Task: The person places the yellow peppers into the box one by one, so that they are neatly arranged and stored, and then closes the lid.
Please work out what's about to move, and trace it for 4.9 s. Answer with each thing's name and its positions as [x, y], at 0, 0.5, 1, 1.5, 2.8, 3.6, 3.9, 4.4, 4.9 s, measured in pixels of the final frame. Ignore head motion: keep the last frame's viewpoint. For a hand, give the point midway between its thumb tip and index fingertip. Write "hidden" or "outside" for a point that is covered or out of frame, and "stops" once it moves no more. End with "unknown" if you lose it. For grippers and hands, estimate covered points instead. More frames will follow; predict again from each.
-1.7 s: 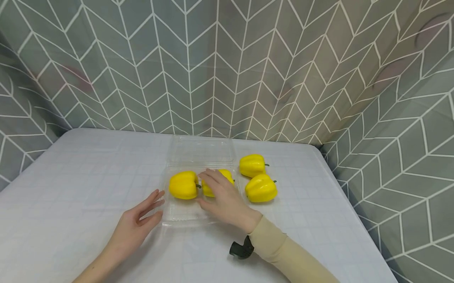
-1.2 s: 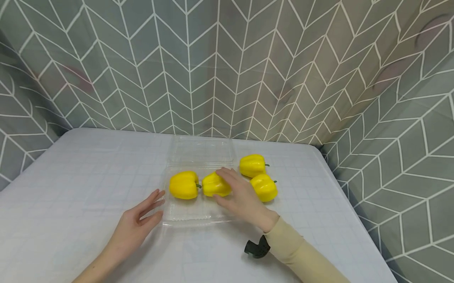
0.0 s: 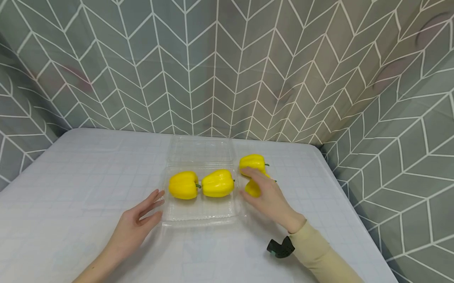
right hand: [240, 182] [254, 183] [264, 182] [266, 184] [265, 186] [264, 187] [264, 186] [264, 185] [264, 182]

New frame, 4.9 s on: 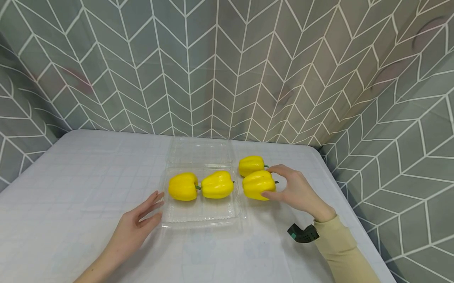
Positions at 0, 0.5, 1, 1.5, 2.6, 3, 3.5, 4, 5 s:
yellow bell pepper: [258, 186] [257, 184] [251, 185] [246, 186] [225, 188] [218, 192] [205, 198] [194, 202] [186, 205]
right hand: [263, 184] [263, 183] [256, 184] [251, 185] [230, 187] [223, 191] [210, 197] [199, 202] [189, 205]

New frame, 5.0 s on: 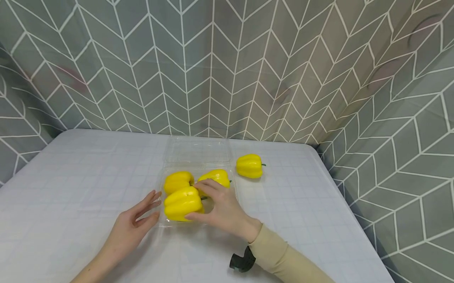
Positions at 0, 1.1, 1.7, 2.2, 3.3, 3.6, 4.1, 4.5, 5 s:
right hand: [186, 204] [184, 206] [184, 206] [190, 205] [191, 204] [192, 203] [203, 194] [215, 179] [233, 164]

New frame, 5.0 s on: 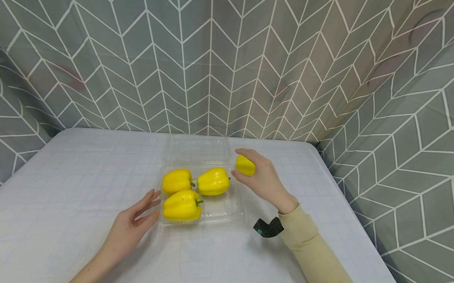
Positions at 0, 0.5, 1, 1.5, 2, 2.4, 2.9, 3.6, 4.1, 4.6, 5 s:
right hand: [233, 162] [242, 156] [248, 154] [249, 155] [249, 157] [251, 158] [250, 160] [254, 160] stops

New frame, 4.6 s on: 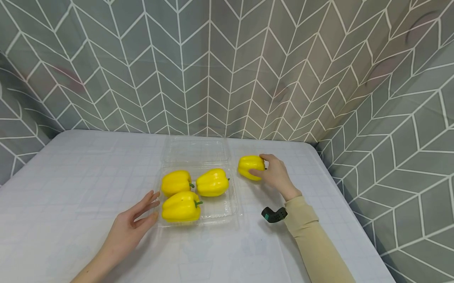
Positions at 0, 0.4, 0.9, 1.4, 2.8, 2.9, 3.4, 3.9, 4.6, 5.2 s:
yellow bell pepper: [251, 167] [251, 168] [251, 165] [250, 163] [235, 169] [234, 170] [228, 176] [223, 180] [219, 188] [217, 199]
right hand: [254, 163] [255, 163] [255, 160] [253, 159] [237, 166] [236, 167] [229, 172] [223, 176] [219, 186] [216, 196]

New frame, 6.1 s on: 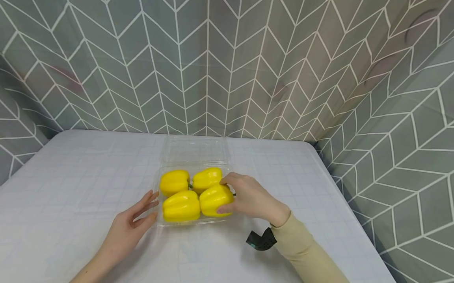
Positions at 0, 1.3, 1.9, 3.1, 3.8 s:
yellow bell pepper: [217, 201] [218, 203] [222, 205] [229, 205] [229, 205]
clear plastic clamshell box: [196, 187] [196, 187] [200, 189] [207, 190] [207, 188]
right hand: [217, 200] [220, 204] [225, 197] [240, 179] [242, 168]

